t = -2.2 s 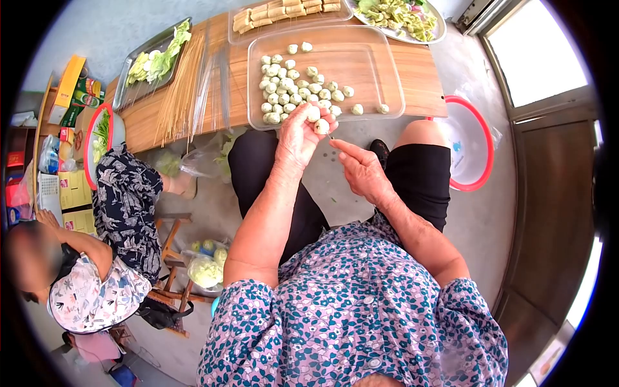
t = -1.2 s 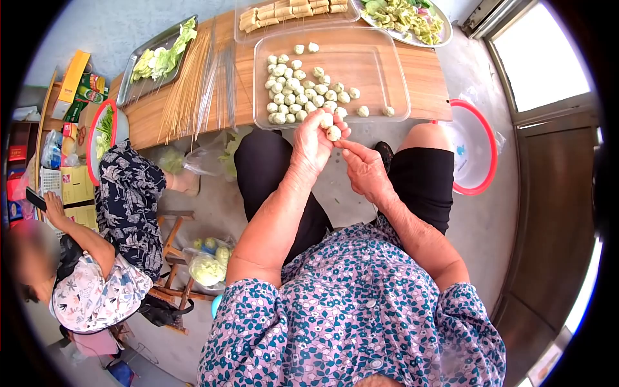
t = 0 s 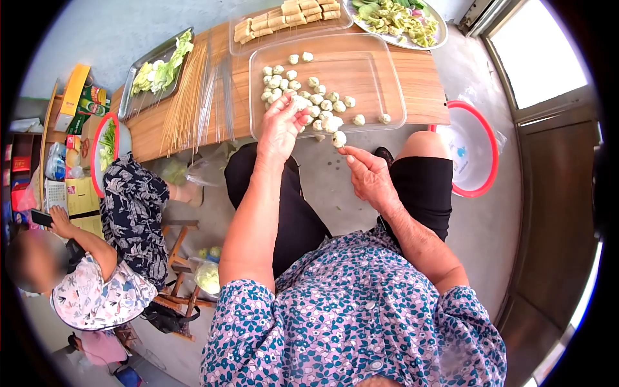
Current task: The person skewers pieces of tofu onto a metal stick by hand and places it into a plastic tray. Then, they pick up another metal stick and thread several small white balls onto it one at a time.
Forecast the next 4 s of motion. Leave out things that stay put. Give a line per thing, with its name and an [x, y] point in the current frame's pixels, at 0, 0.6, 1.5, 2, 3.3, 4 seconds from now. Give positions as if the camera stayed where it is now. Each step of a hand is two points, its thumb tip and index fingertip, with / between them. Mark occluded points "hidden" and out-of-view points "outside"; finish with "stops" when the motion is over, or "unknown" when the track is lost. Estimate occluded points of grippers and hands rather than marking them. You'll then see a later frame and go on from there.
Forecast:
thin metal skewer: [342, 148] [333, 161] [330, 155] [330, 154] [346, 153] [344, 154]
speckled white ball: [339, 139] [328, 152] [324, 146] [323, 145] [341, 144] [340, 145]
speckled white ball: [330, 126] [316, 139] [315, 133] [313, 133] [333, 131] [331, 132]
speckled white ball: [300, 103] [291, 111] [307, 121] [305, 121] [324, 118] [323, 118]
left hand: [293, 101]/[295, 93] [282, 104]/[292, 102] [300, 114]/[306, 106] [297, 111]/[309, 112] [288, 117]/[290, 104] [290, 106]/[287, 101]
right hand: [349, 159]/[339, 154] [340, 172]/[332, 168] [336, 164]/[327, 162] [334, 162]/[328, 165] [349, 156]/[340, 161] [348, 157]/[338, 163]

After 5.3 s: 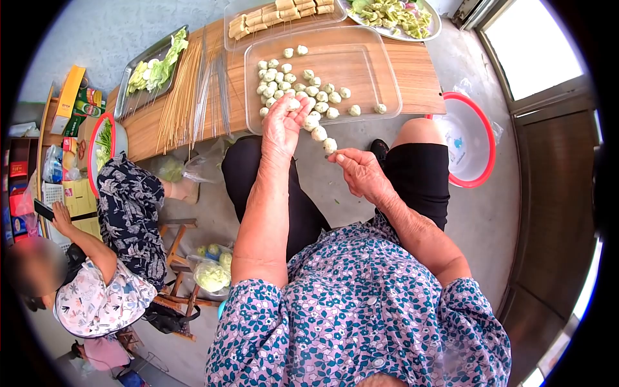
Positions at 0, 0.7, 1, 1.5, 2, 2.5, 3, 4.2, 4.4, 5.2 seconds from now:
thin metal skewer: [336, 154] [335, 153] [334, 150] [332, 150] [333, 149] [334, 147] [297, 117] [249, 47] [246, 44] [241, 47]
speckled white ball: [330, 145] [329, 144] [328, 140] [326, 141] [327, 140] [327, 137] [282, 102] [235, 27] stops
speckled white ball: [319, 134] [319, 132] [319, 129] [316, 129] [316, 128] [316, 125] [273, 93] [233, 24] stops
speckled white ball: [310, 123] [310, 120] [311, 118] [308, 117] [307, 116] [306, 111] [265, 85] [232, 20] stops
speckled white ball: [293, 104] [300, 107] [303, 109] [300, 107] [298, 105] [297, 101] hidden [230, 18] stops
left hand: [287, 100]/[292, 95] [290, 98]/[295, 92] [297, 100]/[303, 95] [289, 96]/[302, 98] [288, 96]/[301, 97] [288, 93]/[299, 92] [248, 74]/[256, 75] [202, 56]/[210, 60] [201, 56]/[208, 58] [195, 62]/[203, 62]
right hand: [339, 157]/[331, 163] [338, 155]/[329, 161] [335, 152]/[328, 158] [334, 152]/[327, 160] [336, 153]/[328, 162] [338, 151]/[331, 160] [317, 148]/[314, 144] [245, 57]/[243, 63] [239, 50]/[237, 55] [235, 56]/[236, 59]

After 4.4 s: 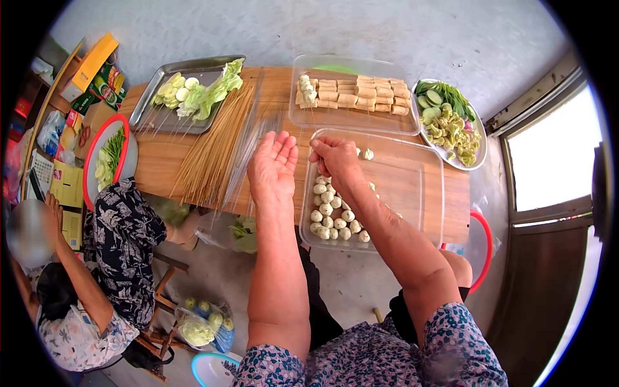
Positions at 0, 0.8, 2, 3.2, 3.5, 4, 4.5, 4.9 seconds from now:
thin metal skewer: [314, 126] [304, 122] [300, 124] hidden hidden hidden hidden hidden
thin metal skewer: hidden hidden hidden [399, 210] [453, 164] [474, 189] [471, 198] [449, 208]
speckled white ball: hidden hidden hidden hidden hidden hidden [376, 158] [361, 148]
left hand: [269, 133]/[273, 134] [259, 137]/[265, 136] [263, 185]/[262, 186] [393, 222]/[389, 227] [389, 191]/[387, 202] [364, 188]/[374, 177] [379, 152]/[378, 152] [356, 139]/[360, 144]
right hand: [314, 142]/[309, 147] [302, 142]/[300, 143] [386, 212]/[378, 208] [410, 190]/[421, 165] [437, 171]/[440, 168] [454, 168]/[440, 172] [466, 171]/[443, 174] [431, 180]/[415, 183]

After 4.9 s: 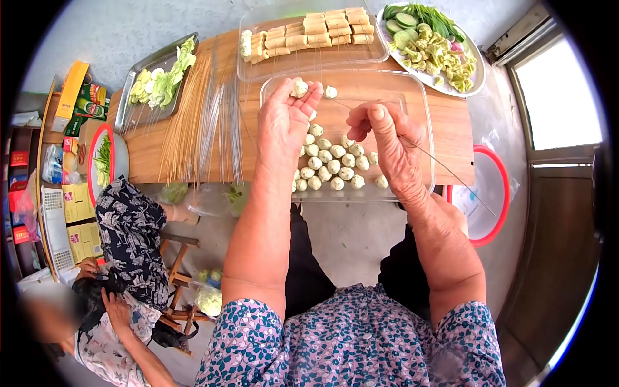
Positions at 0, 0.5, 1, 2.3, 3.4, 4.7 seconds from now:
thin metal skewer: [410, 142] [404, 142] [390, 131] [433, 113] [386, 140] [385, 129]
speckled white ball: [298, 88] [299, 87] [337, 93] [374, 79] [335, 104] [327, 91]
speckled white ball: hidden hidden hidden [321, 112] [294, 83] [312, 85]
left hand: [288, 79]/[296, 84] [290, 79]/[297, 80] [325, 86]/[335, 84] [329, 122]/[327, 109] [281, 77]/[294, 79] [298, 77]/[316, 79]
right hand: [370, 107]/[356, 115] [363, 106]/[349, 118] [361, 95]/[347, 112] [415, 75]/[383, 88] [350, 108]/[344, 123] [349, 113]/[355, 108]

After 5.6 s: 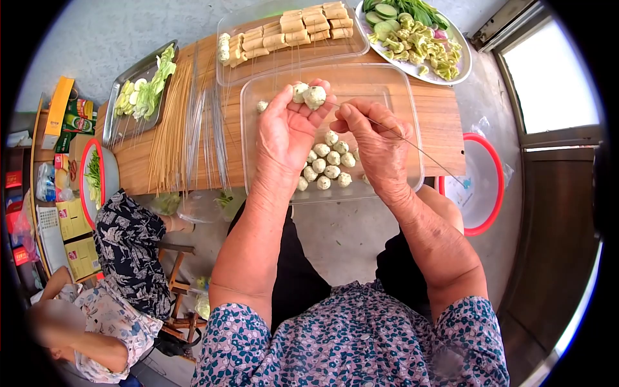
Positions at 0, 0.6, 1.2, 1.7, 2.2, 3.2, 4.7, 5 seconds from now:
thin metal skewer: [387, 129] [412, 114] [421, 111] [425, 116] [420, 117] [410, 122] [373, 108] [374, 103]
speckled white ball: [314, 97] [358, 83] [367, 76] [365, 86] [360, 94] [351, 97] [317, 90] [317, 89]
speckled white ball: [300, 93] [339, 74] [348, 68] [343, 78] [337, 88] [329, 92] [297, 88] [299, 87]
speckled white ball: hidden hidden [336, 130] [295, 81] [281, 80] [280, 80] [280, 86] [282, 86]
left hand: [287, 87]/[306, 85] [331, 121]/[329, 116] [334, 130]/[335, 117] [297, 87]/[289, 70] [273, 79]/[276, 66] [272, 77]/[268, 61] [264, 78]/[280, 78] [267, 78]/[282, 78]
right hand: [344, 110]/[342, 106] [373, 89]/[367, 89] [384, 85]/[378, 81] [385, 92]/[378, 90] [378, 98]/[374, 97] [371, 103]/[367, 100] [350, 98]/[347, 97] [349, 94]/[344, 93]

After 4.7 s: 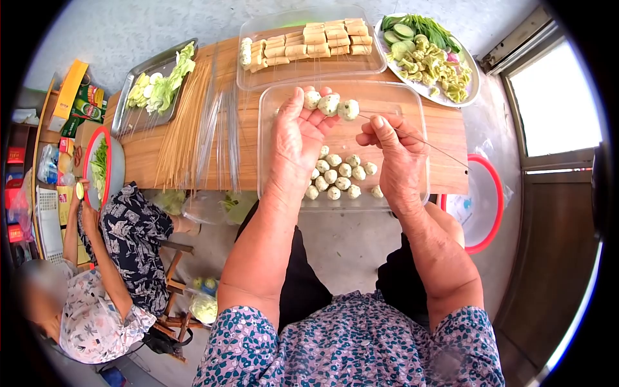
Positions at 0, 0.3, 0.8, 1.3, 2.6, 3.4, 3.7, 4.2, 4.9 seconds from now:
thin metal skewer: [397, 131] [398, 126] [403, 127] [408, 131] [449, 127] [419, 145] [417, 144] [403, 150] [336, 188]
speckled white ball: [348, 109] [348, 107] [353, 110] [360, 114] [415, 106] [383, 126] [382, 125] [369, 127] [319, 157]
speckled white ball: [329, 104] [330, 103] [334, 108] [341, 112] [396, 98] [364, 119] [362, 118] [352, 118] [309, 140]
speckled white ball: [311, 100] [313, 100] [318, 105] [324, 109] [377, 90] [345, 112] [345, 111] [335, 110] [296, 122]
speckled white ball: hidden hidden hidden hidden [346, 134] [302, 99] [301, 98] [308, 98] [286, 105]
left hand: [297, 90]/[311, 92] [299, 90]/[313, 92] [306, 95]/[318, 97] [312, 100]/[325, 101] [352, 137]/[351, 132] [286, 97]/[303, 95] [286, 96]/[303, 94] [293, 94]/[309, 92] [266, 102]/[284, 94]
right hand: [378, 120]/[374, 118] [377, 116]/[372, 114] [379, 117]/[375, 115] [383, 120]/[378, 120] [434, 112]/[424, 113] [399, 137]/[395, 132] [397, 135]/[393, 132] [379, 142]/[378, 136] [345, 195]/[334, 176]

